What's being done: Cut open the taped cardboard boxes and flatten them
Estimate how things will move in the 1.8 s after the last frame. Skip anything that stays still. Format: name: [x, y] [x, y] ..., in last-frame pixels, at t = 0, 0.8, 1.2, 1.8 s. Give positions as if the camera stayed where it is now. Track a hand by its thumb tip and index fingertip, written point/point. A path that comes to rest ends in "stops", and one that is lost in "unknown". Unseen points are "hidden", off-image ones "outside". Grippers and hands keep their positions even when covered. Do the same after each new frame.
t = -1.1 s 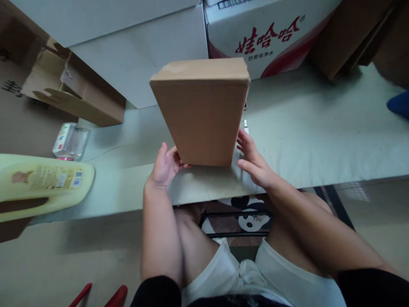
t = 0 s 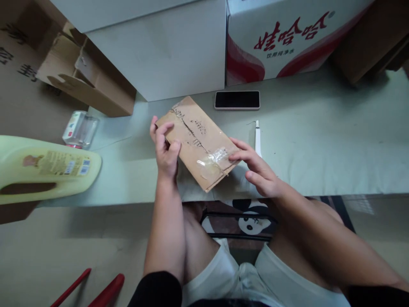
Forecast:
white utility knife: [258, 140] [264, 145] [264, 164] [261, 189]
right hand: [243, 177]/[227, 162] [257, 162]/[260, 157] [292, 196]/[264, 178] [262, 198]/[251, 199]

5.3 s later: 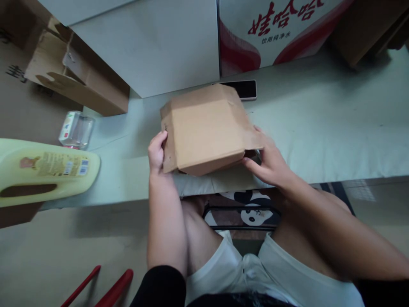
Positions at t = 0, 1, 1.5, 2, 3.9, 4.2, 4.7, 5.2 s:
small brown cardboard box: [208, 130] [217, 120] [209, 129] [192, 113] [368, 18] stops
small brown cardboard box: [81, 75] [81, 75] [81, 75] [81, 75] [81, 75] [81, 75] [81, 75] [73, 79]
left hand: [166, 130]/[167, 137] [171, 130]/[175, 134] unknown
right hand: [241, 158]/[239, 136] [259, 133]/[258, 144] [268, 141]/[262, 146] [278, 122]/[277, 115] outside [311, 108]/[307, 100] [132, 116]/[123, 112] [84, 106]/[86, 110]

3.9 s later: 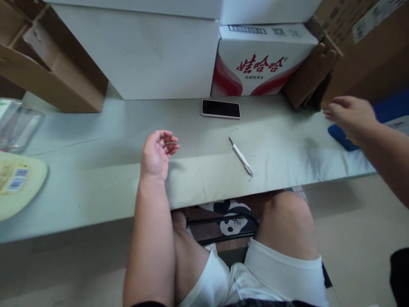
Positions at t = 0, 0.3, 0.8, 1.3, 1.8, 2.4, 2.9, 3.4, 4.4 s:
small brown cardboard box: [54, 64] [54, 64] [54, 64] [33, 65] [197, 154] [207, 140] [209, 145] [211, 147] [194, 124]
left hand: [156, 129]/[167, 136] [141, 131]/[156, 138] [105, 143]/[120, 147] [70, 161]/[81, 166] [34, 163]/[74, 148] [131, 130]/[174, 141] [175, 127]/[168, 130] [175, 130]/[178, 126] unknown
right hand: [328, 106]/[325, 102] [280, 131]/[277, 125] [118, 120]/[106, 114] [51, 99]/[51, 104] [233, 147]/[230, 149] [251, 147]/[240, 144] [255, 151]/[245, 139] [264, 147]/[243, 143] [239, 168]/[225, 150]

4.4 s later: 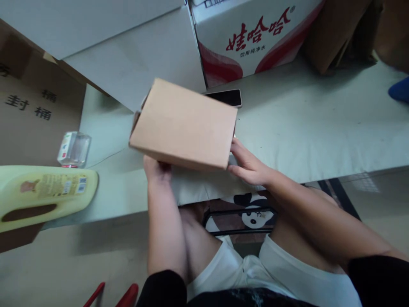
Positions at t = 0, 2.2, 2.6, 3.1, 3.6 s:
small brown cardboard box: [184, 126] [215, 153] [234, 156] stops
white utility knife: hidden [256, 126] [292, 131] [302, 126] [307, 139]
right hand: [226, 169]/[213, 151] [262, 146]/[254, 136] [297, 147]/[290, 127] [331, 140]/[327, 138] [322, 140]/[322, 132]

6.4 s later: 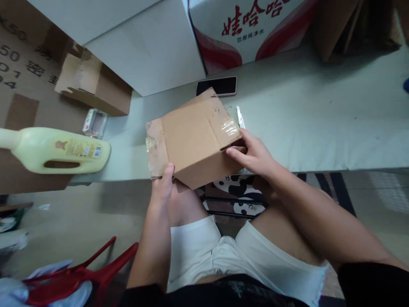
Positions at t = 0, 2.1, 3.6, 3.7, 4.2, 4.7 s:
small brown cardboard box: [194, 139] [203, 101] hidden outside [281, 14] [281, 14]
left hand: [170, 162]/[167, 154] [138, 119]/[164, 113] [149, 112]/[174, 123] [147, 112]/[172, 123] [131, 120]/[151, 125] [110, 134]/[122, 132]
right hand: [224, 151]/[225, 139] [244, 116]/[245, 124] unknown

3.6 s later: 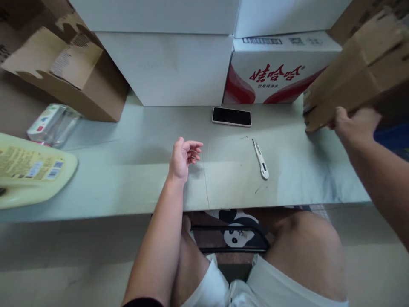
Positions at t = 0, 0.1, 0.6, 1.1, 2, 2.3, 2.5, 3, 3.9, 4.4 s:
small brown cardboard box: hidden [346, 62] [318, 84] stops
brown cardboard box with torn flaps: [75, 77] [75, 77] [75, 77] [75, 77] [160, 150] [200, 160] [200, 157] [219, 151] [215, 157] [214, 155]
left hand: [180, 130]/[201, 146] [177, 130]/[200, 145] [152, 135]/[178, 144] [110, 148]/[132, 148] [72, 161]/[80, 152] [123, 137]/[142, 129] [135, 137]/[161, 135] [184, 128]/[178, 124] [184, 131]/[187, 126] [181, 135]/[189, 129]

